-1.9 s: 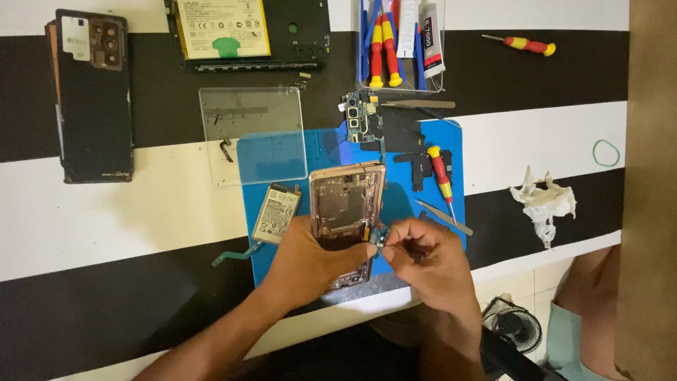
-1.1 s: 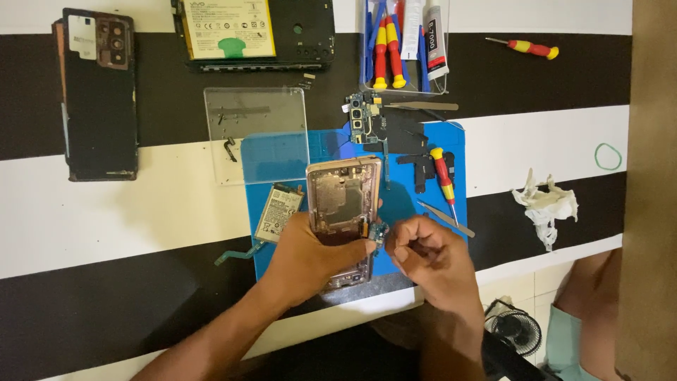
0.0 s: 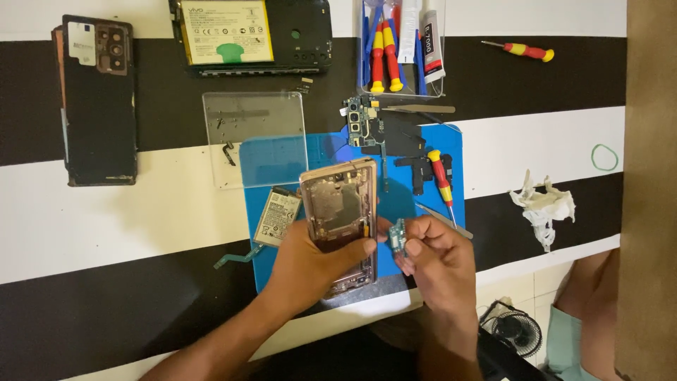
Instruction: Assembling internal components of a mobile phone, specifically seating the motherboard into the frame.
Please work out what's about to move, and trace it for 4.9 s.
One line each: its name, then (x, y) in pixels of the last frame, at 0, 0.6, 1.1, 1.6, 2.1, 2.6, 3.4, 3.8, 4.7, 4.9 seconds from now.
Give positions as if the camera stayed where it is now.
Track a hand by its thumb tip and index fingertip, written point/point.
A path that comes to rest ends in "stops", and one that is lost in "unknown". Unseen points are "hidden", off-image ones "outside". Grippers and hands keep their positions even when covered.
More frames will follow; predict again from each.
rose-gold phone frame: (342, 225) (336, 222) (334, 212) (335, 211) (333, 206) (360, 227) (348, 229) (341, 215) (328, 212) (326, 213)
small green circuit board: (397, 236) (405, 234) (386, 213) (390, 213) (372, 208) (391, 229) (376, 222) (371, 218) (366, 221) (366, 221)
left hand: (375, 241)/(382, 224) (365, 234)/(372, 213) (360, 215)/(364, 208) (350, 217)/(367, 198) (344, 215)/(362, 190) (368, 236)/(374, 229) (358, 243)/(382, 204) (354, 235)/(378, 189) (334, 224)/(359, 181) (336, 228)/(360, 184)
right hand: (406, 241)/(406, 246) (409, 239)/(397, 246) (391, 224)/(397, 219) (395, 224)/(398, 215) (383, 221)/(387, 215) (391, 237)/(396, 218) (395, 232)/(392, 229) (388, 226)/(394, 233) (459, 248)/(468, 237) (463, 239)/(465, 231)

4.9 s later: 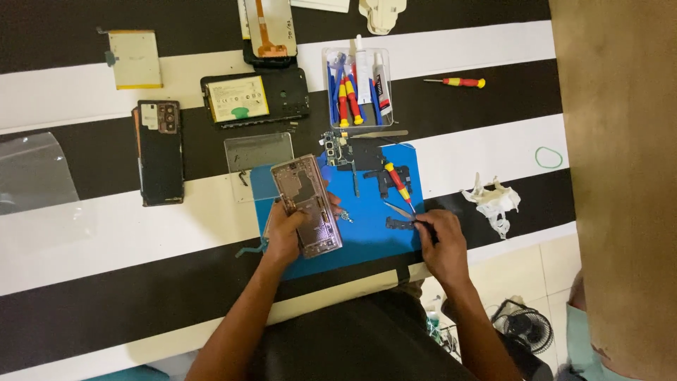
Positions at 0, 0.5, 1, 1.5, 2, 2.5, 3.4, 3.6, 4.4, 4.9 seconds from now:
rose-gold phone frame: (307, 206) (310, 206) (308, 231) (318, 239) (296, 220) (289, 201) (302, 203) (315, 205) (322, 221) (333, 226)
small green circuit board: (345, 216) (345, 216) (345, 216) (345, 216) (345, 216) (345, 216) (369, 238) (375, 248) (421, 271) (423, 266)
left hand: (314, 216)/(329, 186) (318, 220)/(334, 196) (320, 240)/(334, 220) (328, 253)/(342, 231) (308, 230)/(313, 192) (294, 210)/(308, 183) (307, 218)/(313, 174) (319, 222)/(328, 173) (331, 241)/(332, 186) (340, 248)/(335, 173)
right hand: (418, 224)/(417, 217) (403, 232)/(405, 225) (386, 212)/(390, 207) (363, 200)/(371, 200) (366, 216)/(370, 215) (347, 220)/(349, 205) (373, 248)/(378, 233) (381, 256)/(383, 242) (413, 268)/(408, 273) (420, 268)/(403, 250)

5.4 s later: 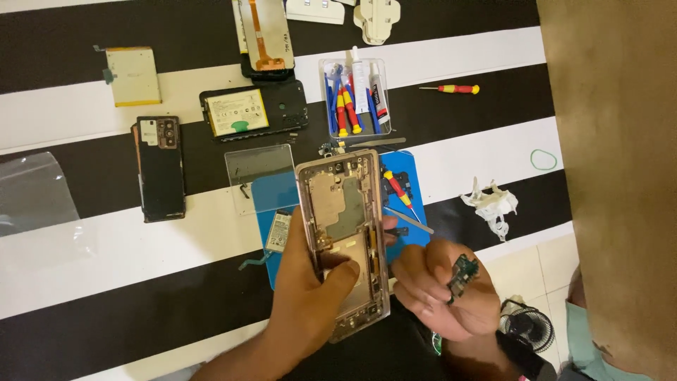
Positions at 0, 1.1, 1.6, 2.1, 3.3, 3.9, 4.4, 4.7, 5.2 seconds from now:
rose-gold phone frame: (344, 243) (346, 245) (348, 232) (351, 220) stops
small green circuit board: (461, 277) (486, 296) (375, 279) (348, 286) (348, 280) (348, 278) (348, 279) (348, 283) (359, 273)
left hand: (356, 262)/(349, 196) (361, 261)/(349, 198) (353, 241)/(349, 189) (347, 206)/(358, 179) (345, 205)/(356, 178) (346, 204)/(358, 179) (344, 199)/(362, 181) (345, 203)/(359, 181) (340, 200)/(353, 193)
right hand: (447, 290)/(444, 282) (473, 323)/(465, 296) (392, 279)/(384, 266) (378, 278)/(356, 266) (381, 287)/(362, 267) (379, 287)/(361, 269) (382, 289)/(366, 274) (384, 290)/(366, 277) (390, 281)/(378, 271)

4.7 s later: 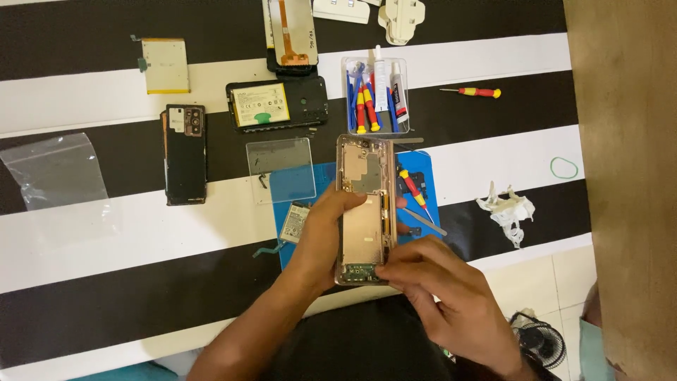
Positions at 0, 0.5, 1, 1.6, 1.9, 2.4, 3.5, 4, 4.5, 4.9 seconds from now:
small green circuit board: (361, 272) (372, 263) (379, 255) (380, 254) (379, 257) (368, 276) (365, 287) stops
left hand: (362, 196)/(376, 177) (357, 193)/(369, 188) (358, 198)/(358, 188) (356, 195)/(354, 190) (360, 195)/(356, 188) (361, 201)/(367, 174) (359, 207)/(362, 178) (360, 208)/(363, 174) (364, 207)/(367, 187) (361, 204)/(365, 182)
right hand: (396, 283)/(379, 268) (402, 274)/(391, 263) (406, 261)/(395, 252) (408, 263)/(401, 249) (404, 268)/(401, 255) (416, 271)/(411, 261) (388, 283)/(374, 280) (389, 285)/(372, 280) (383, 281)/(369, 281) (378, 278)/(365, 276)

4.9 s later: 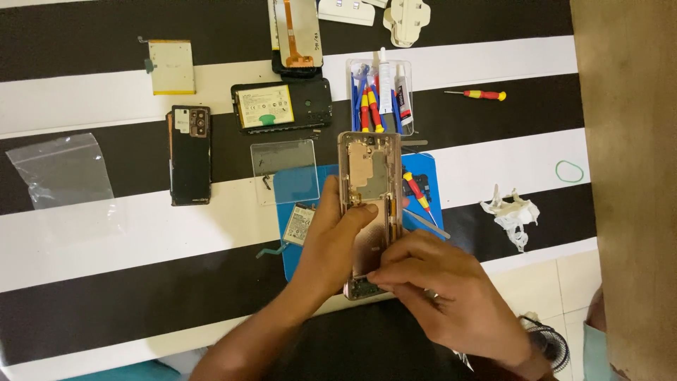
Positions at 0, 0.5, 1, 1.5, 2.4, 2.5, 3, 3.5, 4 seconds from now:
rose-gold phone frame: (371, 215) (371, 213) (371, 215) (366, 216) (347, 215) (348, 215) (363, 218) (374, 221) (373, 220)
left hand: (366, 206)/(370, 184) (365, 204)/(370, 182) (365, 206)/(374, 179) (361, 212)/(358, 171) (352, 218)/(345, 170) (351, 217)/(346, 170) (362, 216)/(360, 180) (374, 216)/(373, 186) (369, 213)/(368, 196)
right hand: (382, 281)/(369, 279) (384, 281)/(367, 274) (389, 280)/(372, 272) (388, 293)/(385, 273) (388, 299)/(390, 283) (388, 295)/(390, 275) (376, 308)/(375, 283) (379, 289)/(380, 284) (376, 287)/(377, 286)

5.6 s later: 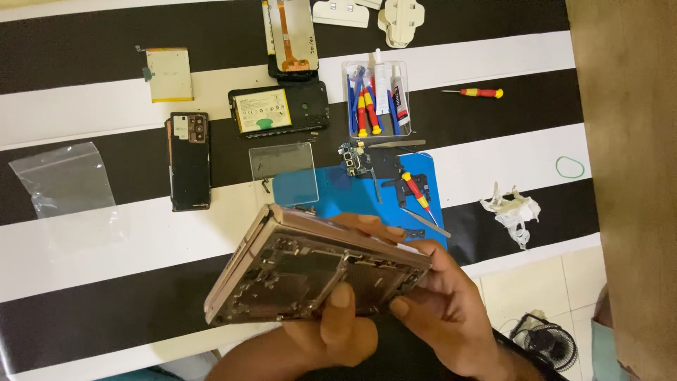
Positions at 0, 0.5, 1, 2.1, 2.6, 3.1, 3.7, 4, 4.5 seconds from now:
rose-gold phone frame: (317, 273) (318, 284) (304, 243) (302, 256) (303, 239) (313, 232) (333, 206) (330, 205) (324, 194)
small green circuit board: (405, 288) (403, 287) (382, 284) (380, 287) (380, 284) (380, 284) (391, 265) (389, 262) (374, 259)
left hand: (383, 253)/(344, 287) (356, 295)/(372, 234) (319, 253)/(287, 197) (318, 268)/(299, 208) (312, 247)/(285, 197) (326, 240)/(309, 194) (379, 264)/(327, 187) (376, 264)/(330, 196) (364, 257)/(324, 179)
right hand: (393, 299)/(393, 249) (390, 298)/(393, 247) (384, 289)/(384, 238) (380, 291)/(380, 242) (390, 285)/(376, 243) (386, 266)/(378, 243) (399, 251)/(392, 220) (396, 258)/(391, 218) (387, 276)/(412, 237)

